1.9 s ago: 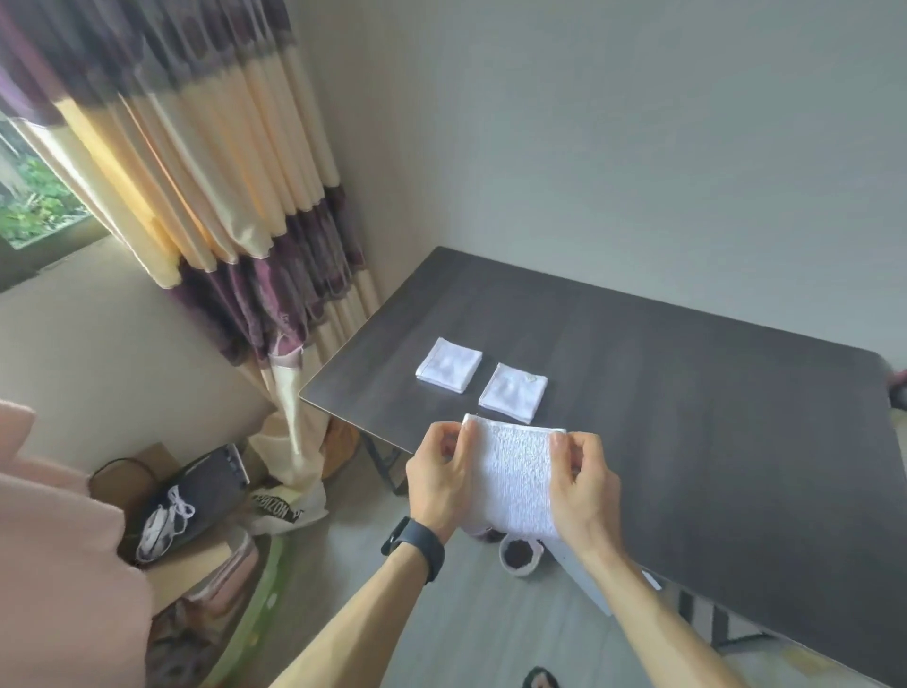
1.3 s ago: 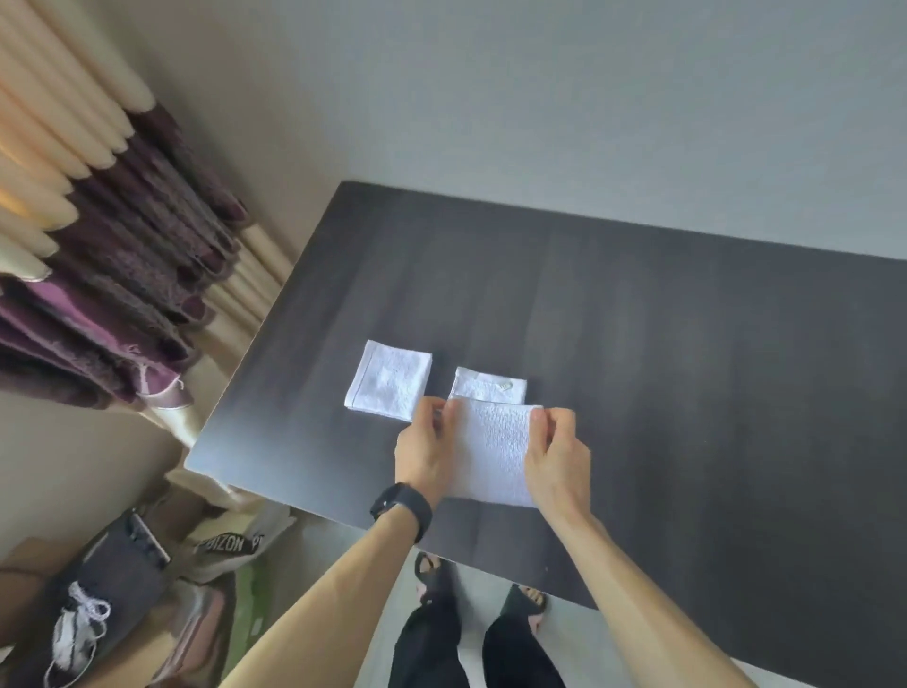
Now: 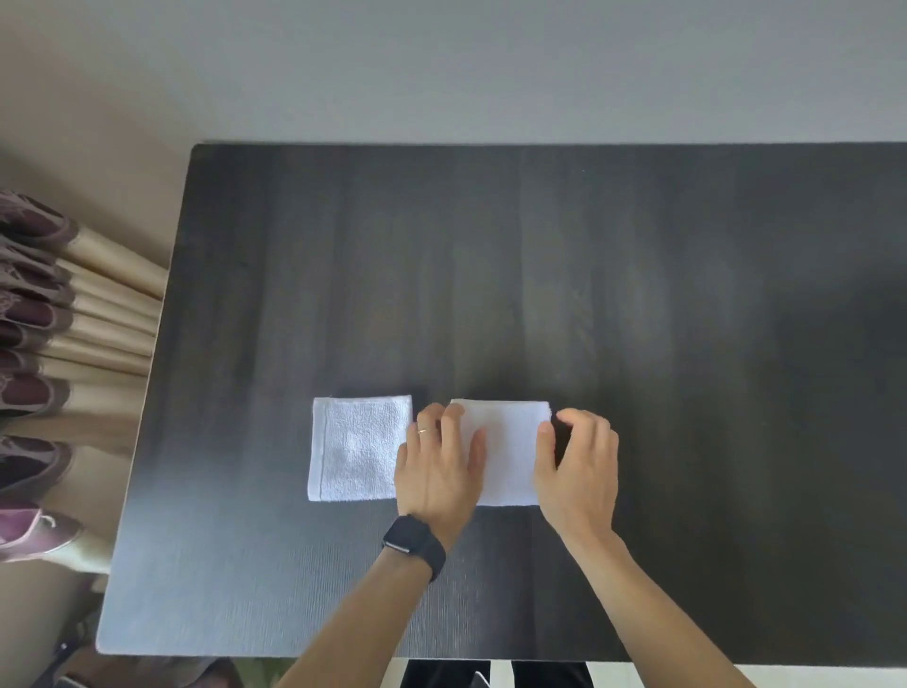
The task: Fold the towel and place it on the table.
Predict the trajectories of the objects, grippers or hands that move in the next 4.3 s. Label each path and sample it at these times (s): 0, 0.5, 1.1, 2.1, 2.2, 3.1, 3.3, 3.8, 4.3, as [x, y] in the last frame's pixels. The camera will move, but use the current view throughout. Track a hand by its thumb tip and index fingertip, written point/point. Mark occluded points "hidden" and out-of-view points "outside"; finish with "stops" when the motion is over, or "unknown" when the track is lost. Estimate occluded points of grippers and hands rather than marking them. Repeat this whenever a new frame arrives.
white square towel: [502, 452] [496, 443] [526, 451] hidden hidden hidden hidden hidden hidden
left hand: [478, 430]/[457, 414] [492, 443]/[474, 391] [545, 477]/[527, 418] unknown
right hand: [549, 427]/[559, 418] [513, 443]/[529, 402] [634, 520]/[637, 468] unknown

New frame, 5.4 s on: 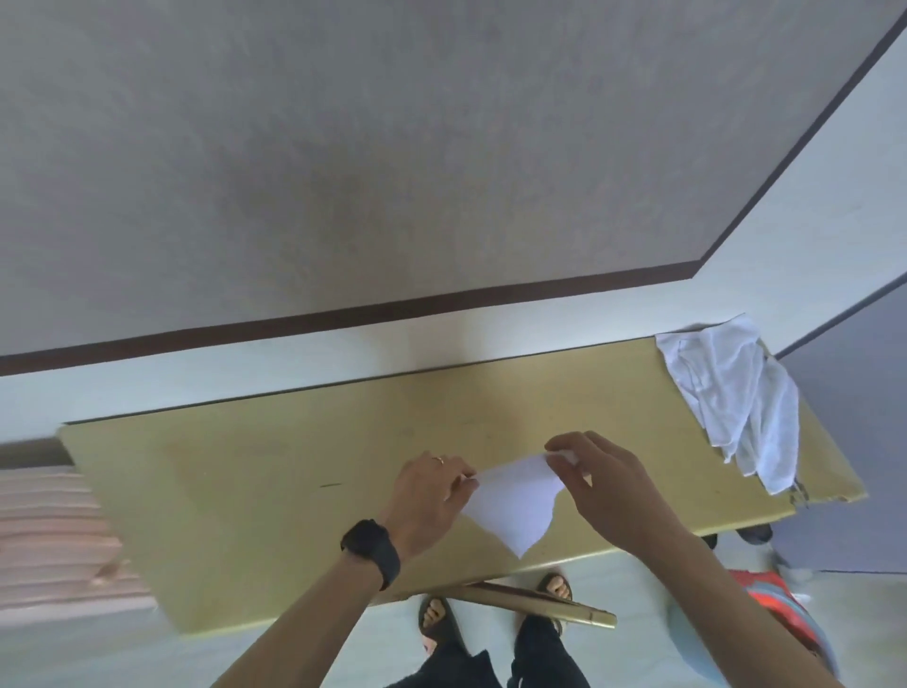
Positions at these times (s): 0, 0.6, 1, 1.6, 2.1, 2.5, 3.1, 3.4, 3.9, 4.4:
white square towel: [516, 501] [428, 516] [413, 412] [427, 542] [425, 516] [427, 510] [429, 508] [426, 503] [421, 454] [434, 508]
left hand: [473, 474]/[471, 473] [354, 488]/[357, 489] [327, 401]/[332, 402] [368, 627]/[371, 622] [369, 507]/[370, 507] [369, 493]/[374, 487] [372, 495]/[372, 493] [366, 488]/[364, 490] [342, 475]/[357, 463] [361, 521]/[370, 525]
right hand: [555, 460]/[546, 455] [521, 468]/[519, 466] [509, 388]/[507, 386] [525, 596]/[520, 594] [503, 488]/[501, 489] [502, 479]/[495, 477] [498, 480]/[500, 480] [498, 479]/[496, 478] [501, 442]/[501, 441] [509, 471]/[501, 470]

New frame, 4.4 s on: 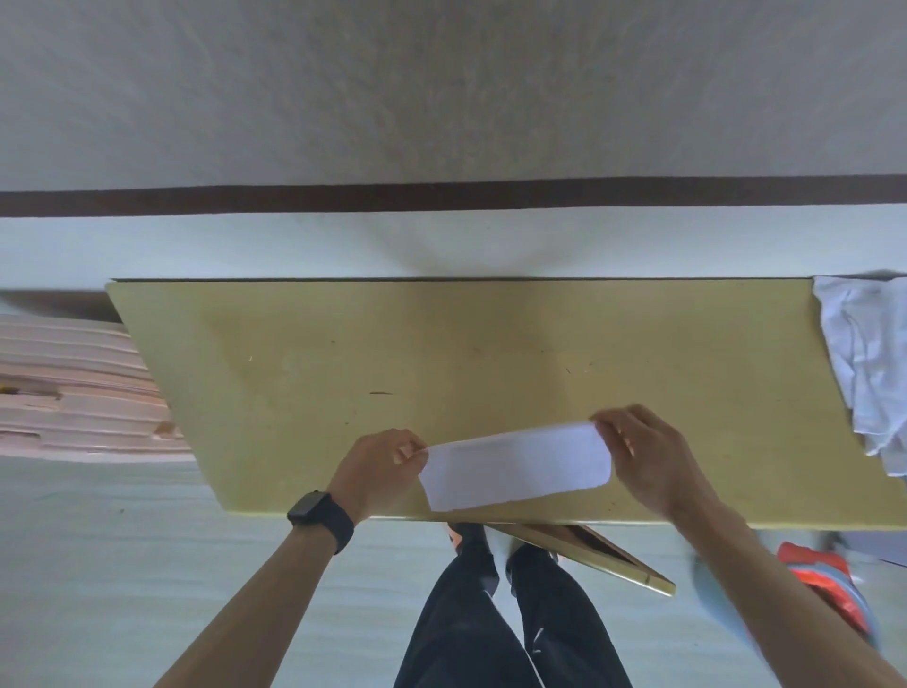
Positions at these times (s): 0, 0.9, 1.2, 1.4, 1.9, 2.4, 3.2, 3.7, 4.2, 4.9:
white square towel: [516, 465] [487, 381] [490, 398] [490, 434] [494, 438] [496, 414] [495, 405] stops
left hand: [417, 448]/[427, 454] [435, 465]/[435, 439] [456, 515]/[452, 468] [446, 524]/[461, 513] [447, 500]/[458, 493] [471, 385]/[473, 379] [470, 361]/[473, 363] [469, 358]/[468, 363] [482, 404]/[484, 370] [472, 375]/[445, 373]
right hand: [604, 427]/[591, 422] [507, 439]/[503, 422] [495, 517]/[512, 476] [533, 537]/[522, 508] [533, 511]/[531, 504] [539, 394]/[533, 398] [543, 378]/[541, 385] [541, 378]/[541, 385] [508, 406]/[524, 377] [520, 383]/[547, 383]

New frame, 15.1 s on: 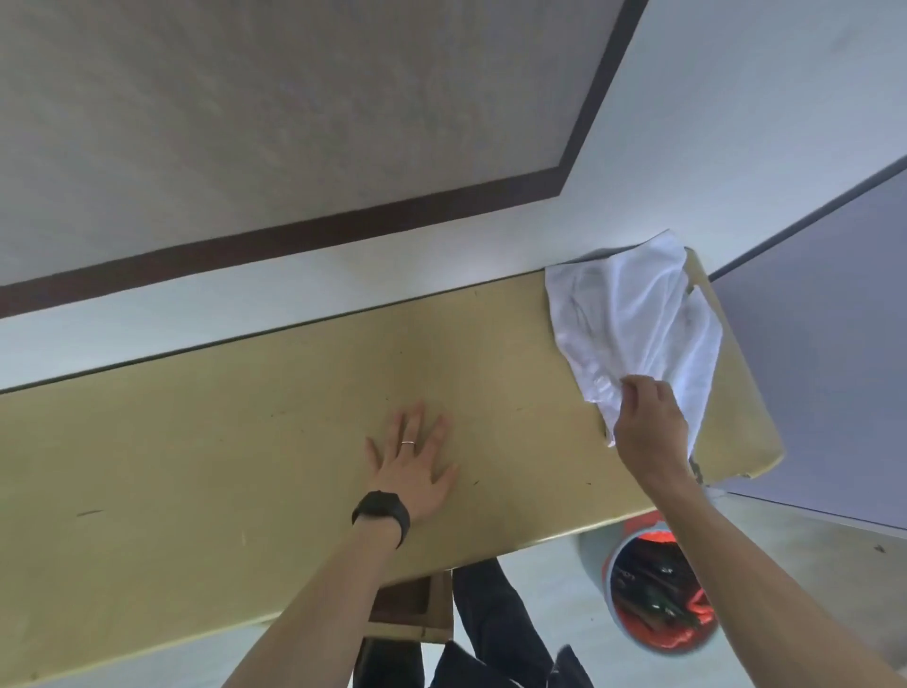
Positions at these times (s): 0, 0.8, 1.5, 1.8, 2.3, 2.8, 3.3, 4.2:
white square towel: [641, 319] [252, 634] [201, 540] [189, 473] [178, 434] [277, 557] [276, 516] [290, 514]
left hand: [452, 461]/[444, 410] [267, 565]/[285, 542] [90, 527]/[111, 511] [19, 421]/[52, 410] [37, 504]/[74, 492] outside/[187, 679] [190, 487]/[197, 481] [205, 482]/[209, 480]
right hand: [630, 392]/[625, 388] [288, 580]/[266, 591] [327, 526]/[322, 513] [306, 397]/[312, 390] [320, 461]/[310, 454] [367, 623]/[369, 618] [359, 460]/[355, 456] [371, 463]/[373, 465]

